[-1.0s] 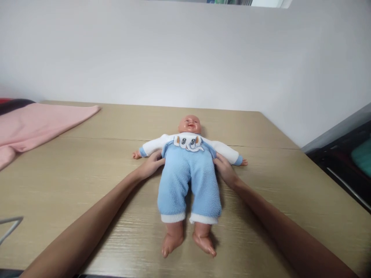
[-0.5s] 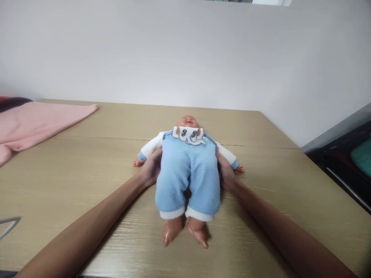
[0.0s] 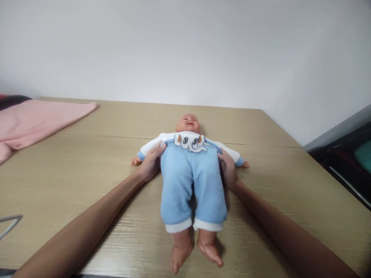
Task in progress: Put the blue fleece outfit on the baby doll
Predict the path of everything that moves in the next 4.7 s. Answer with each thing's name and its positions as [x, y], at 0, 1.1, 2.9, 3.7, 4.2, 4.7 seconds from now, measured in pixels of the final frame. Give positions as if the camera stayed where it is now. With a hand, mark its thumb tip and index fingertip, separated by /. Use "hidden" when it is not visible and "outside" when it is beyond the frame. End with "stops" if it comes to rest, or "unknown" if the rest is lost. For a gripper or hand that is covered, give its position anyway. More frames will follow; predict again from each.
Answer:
left hand: [165, 144]/[169, 146] [164, 143]/[163, 145] [165, 133]/[163, 138] unknown
right hand: [216, 151]/[213, 153] [163, 140]/[158, 142] [174, 135]/[180, 137] [179, 145]/[180, 135] [184, 139]/[187, 137] [188, 135]/[190, 135]

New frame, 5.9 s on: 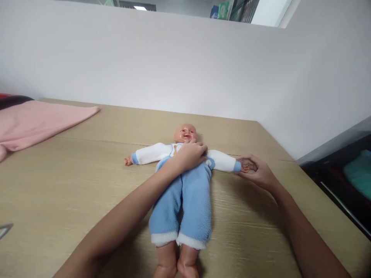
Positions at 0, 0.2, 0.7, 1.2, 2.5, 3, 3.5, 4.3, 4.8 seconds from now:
left hand: [206, 157]/[205, 155] [211, 160]/[210, 159] [210, 161]/[212, 159] [204, 153]/[200, 155] [194, 148]/[197, 143] [195, 149]/[197, 150] [197, 148]/[197, 151] [163, 161]/[161, 164] [159, 156]/[159, 161]
right hand: [235, 172]/[237, 161] [231, 165]/[237, 153] [209, 167]/[207, 162] [216, 155]/[214, 162] unknown

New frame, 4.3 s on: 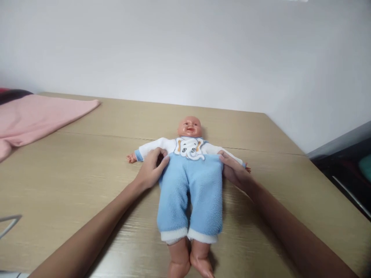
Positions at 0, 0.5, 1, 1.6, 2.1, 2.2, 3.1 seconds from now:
left hand: [169, 155]/[167, 158] [165, 151]/[164, 156] [169, 154]/[165, 162] [167, 157]/[167, 158] [210, 161]/[210, 151] [218, 165]/[218, 147] [209, 135]/[204, 132]

